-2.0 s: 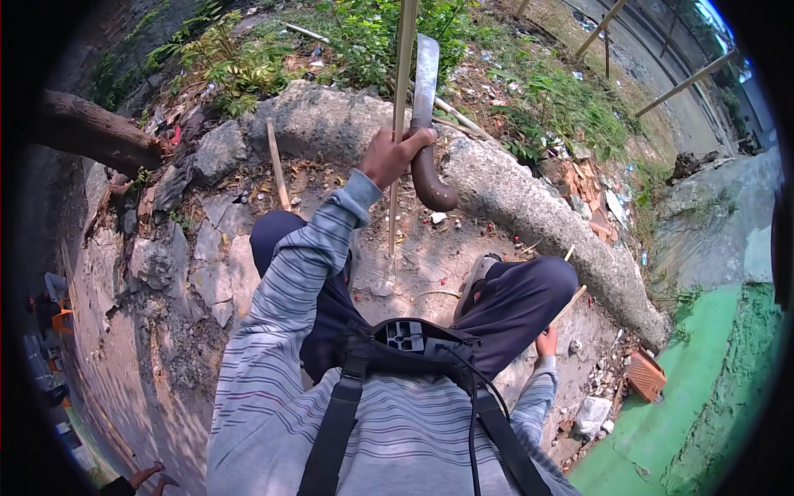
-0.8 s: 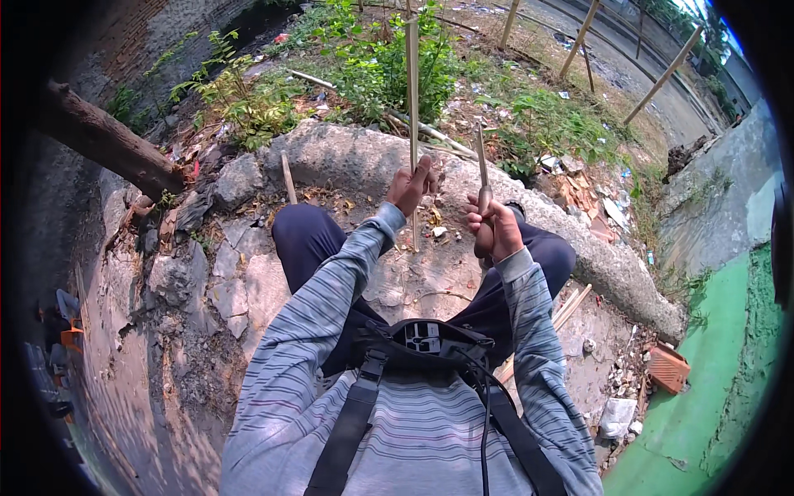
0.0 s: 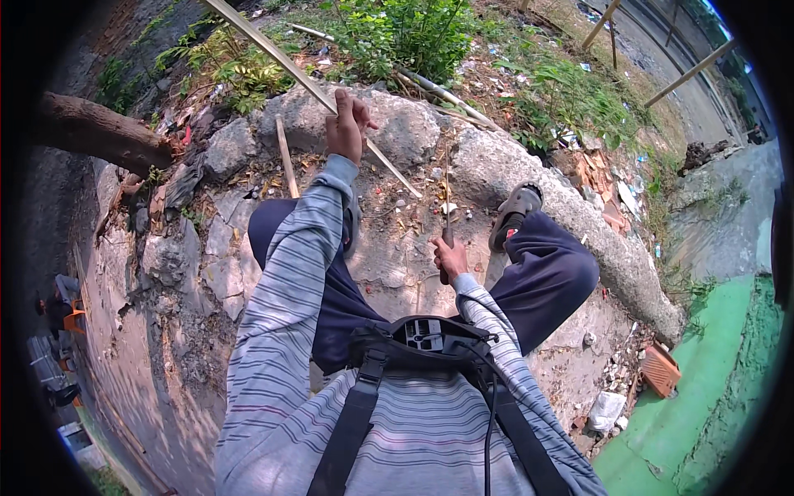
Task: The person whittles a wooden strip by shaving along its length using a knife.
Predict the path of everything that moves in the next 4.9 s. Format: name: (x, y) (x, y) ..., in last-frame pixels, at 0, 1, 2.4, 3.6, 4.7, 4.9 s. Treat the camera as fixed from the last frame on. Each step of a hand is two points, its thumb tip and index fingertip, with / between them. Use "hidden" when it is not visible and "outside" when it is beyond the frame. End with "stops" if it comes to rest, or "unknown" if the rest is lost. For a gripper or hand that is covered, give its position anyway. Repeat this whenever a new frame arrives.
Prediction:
long flat bamboo strip: (329, 104) (306, 129) (341, 158) (338, 164) stops
large knife with brown wooden handle: (447, 221) (425, 228) (410, 193) (421, 203) (415, 199) (429, 215)
left hand: (340, 88)/(365, 116) (296, 111)/(318, 131) (378, 134)/(372, 169) (390, 142)/(378, 176) stops
right hand: (434, 240)/(437, 245) (425, 246)/(427, 261) (406, 237)/(412, 245) (414, 243)/(417, 249) (411, 245)/(414, 251) (420, 248)/(422, 254)

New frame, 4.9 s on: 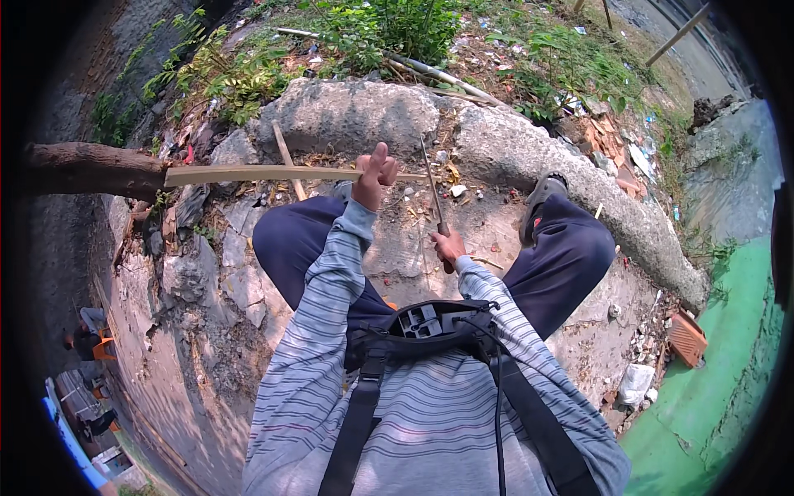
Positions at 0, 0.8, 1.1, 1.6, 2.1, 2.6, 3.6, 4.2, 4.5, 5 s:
large knife with brown wooden handle: (435, 201) (437, 197) (420, 182) (411, 181) (409, 175) (420, 185) (406, 180) (407, 178) (413, 182) (418, 185)
left hand: (378, 141)/(372, 177) (380, 137)/(370, 172) (390, 153)/(375, 174) (390, 154)/(376, 174) (397, 163)/(382, 182) (401, 166)/(390, 186) (386, 152)/(375, 179) (390, 152)/(378, 179) stops
right hand: (431, 236)/(434, 241) (430, 232)/(433, 238) (421, 227)/(426, 232) (416, 229)/(423, 234) (413, 231)/(420, 236) (419, 230)/(424, 236) (414, 231)/(421, 237) (415, 229)/(423, 235) stops

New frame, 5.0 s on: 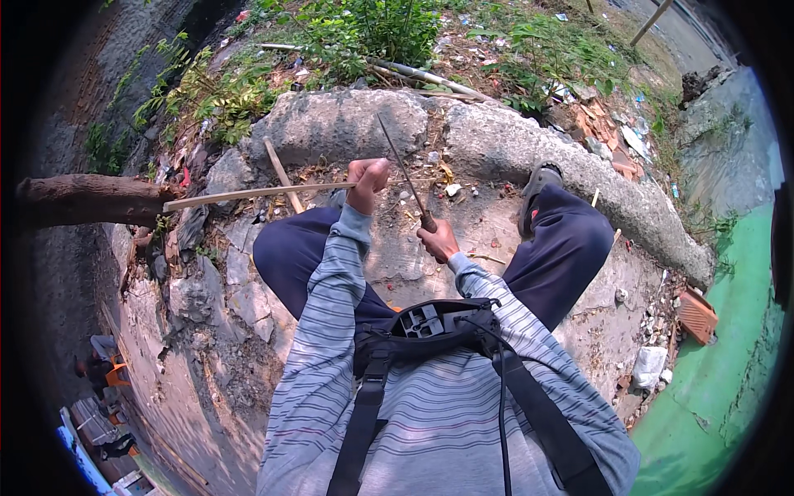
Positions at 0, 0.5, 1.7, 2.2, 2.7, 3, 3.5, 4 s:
long flat bamboo strip: (325, 186) (328, 187) (326, 176) (326, 181) (325, 182) (325, 183) (325, 181) (336, 209)
large knife with brown wooden handle: (412, 187) (414, 187) (419, 189) (401, 176) stops
left hand: (381, 160)/(372, 186) (385, 165)/(373, 187) (380, 149)/(372, 176) (383, 153)/(374, 181) (383, 155)/(372, 181) (381, 156)/(370, 182) (384, 154)/(373, 181) (398, 181)/(385, 199)

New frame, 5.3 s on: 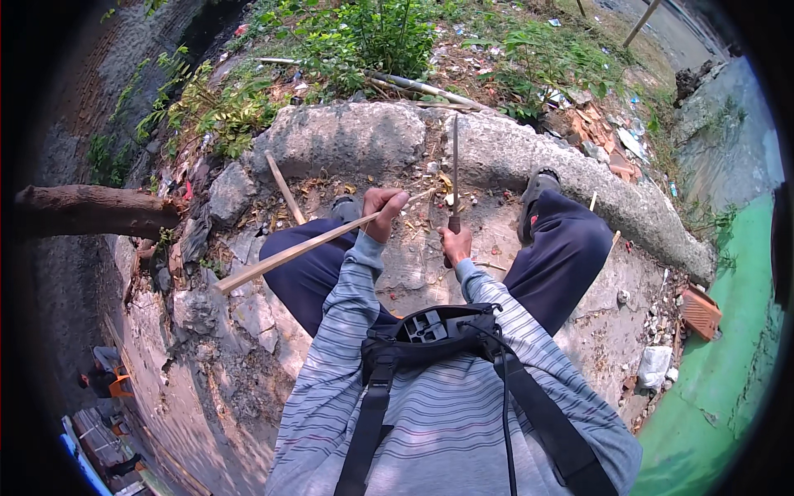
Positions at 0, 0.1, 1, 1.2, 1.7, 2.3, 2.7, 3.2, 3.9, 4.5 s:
long flat bamboo strip: (347, 227) (341, 230) (348, 237) (344, 237) (347, 240) (341, 234) (339, 228) (334, 225) (327, 190) (321, 137)
large knife with brown wooden handle: (454, 192) (449, 191) (399, 184) (391, 185) (396, 187) (403, 194) (409, 196) (418, 207) (434, 225) (424, 203)
left hand: (403, 195)/(390, 212) (397, 197)/(384, 215) (407, 205)/(398, 218) (403, 206)/(391, 219) (405, 208)/(389, 220) (396, 203)/(385, 217) (396, 199)/(384, 214) (391, 194)/(380, 213) (373, 161)/(367, 187) (372, 150)/(354, 126)
right hand: (441, 228)/(445, 234) (438, 226)/(443, 233) (410, 239)/(418, 243) (407, 242)/(415, 245) (409, 242)/(415, 246) (412, 241)/(418, 244) (415, 239)/(420, 242) (422, 246)/(426, 251) (431, 250)/(436, 251) (429, 225)/(430, 236)

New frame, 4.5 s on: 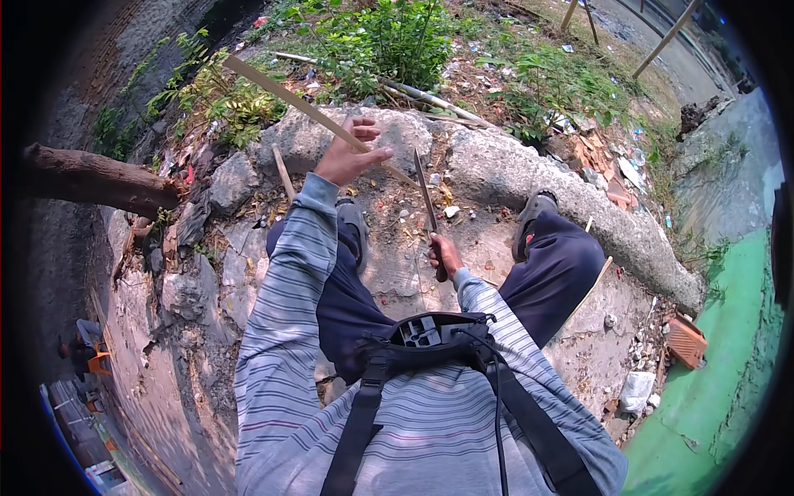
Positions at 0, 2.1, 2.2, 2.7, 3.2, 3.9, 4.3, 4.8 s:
long flat bamboo strip: (341, 131) (349, 126) (350, 124) (352, 130) (334, 149) (337, 141) (335, 138) (337, 135)
large knife with brown wooden handle: (429, 211) (443, 240) (438, 226) (423, 197) (418, 199) (430, 212) (419, 204) (426, 209)
left hand: (389, 151)/(374, 126) (373, 135)/(380, 132) (375, 134)/(380, 132) (389, 160)/(394, 154) (373, 166)/(359, 157) (376, 157)/(361, 150) (371, 154)/(356, 148) (371, 149)/(356, 148)
right hand: (432, 233)/(431, 244) (436, 259)/(439, 264) (434, 257)/(437, 261) (418, 238)/(423, 242) (416, 239)/(421, 244) (425, 245)/(429, 250) stops

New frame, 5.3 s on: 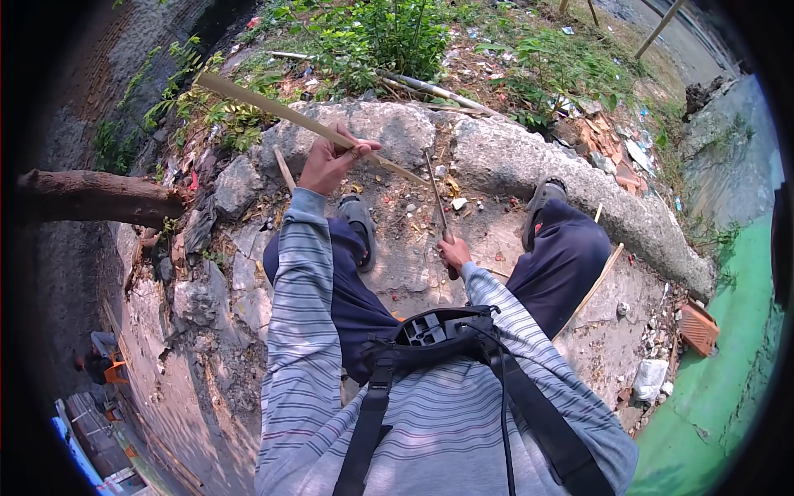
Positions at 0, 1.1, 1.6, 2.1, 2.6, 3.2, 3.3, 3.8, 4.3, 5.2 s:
long flat bamboo strip: (335, 136) (338, 133) (342, 125) (371, 40) (487, 54) (512, 133) (500, 135) (435, 168) (384, 183) (329, 197)
large knife with brown wooden handle: (442, 213) (446, 225) (450, 212) (499, 88) (551, 48) (598, 109) (586, 112) (503, 137) (455, 152) (457, 181)
left hand: (367, 146)/(353, 145) (371, 146)/(360, 146) (367, 137)/(360, 132) (380, 20)/(369, 5) (443, 8)/outside (404, 232)/(413, 214) (384, 238)/(400, 219) (415, 290)/(379, 217) (418, 275)/(361, 198) (286, 182)/(335, 197)
right hand: (438, 243)/(442, 247) (442, 248)/(444, 252) (444, 236)/(450, 243) (474, 155)/(480, 145) (486, 101)/(505, 109) (552, 87)/(561, 96) (542, 92)/(553, 104) (474, 116)/(476, 123) (420, 144)/(422, 151) (441, 218)/(445, 226)

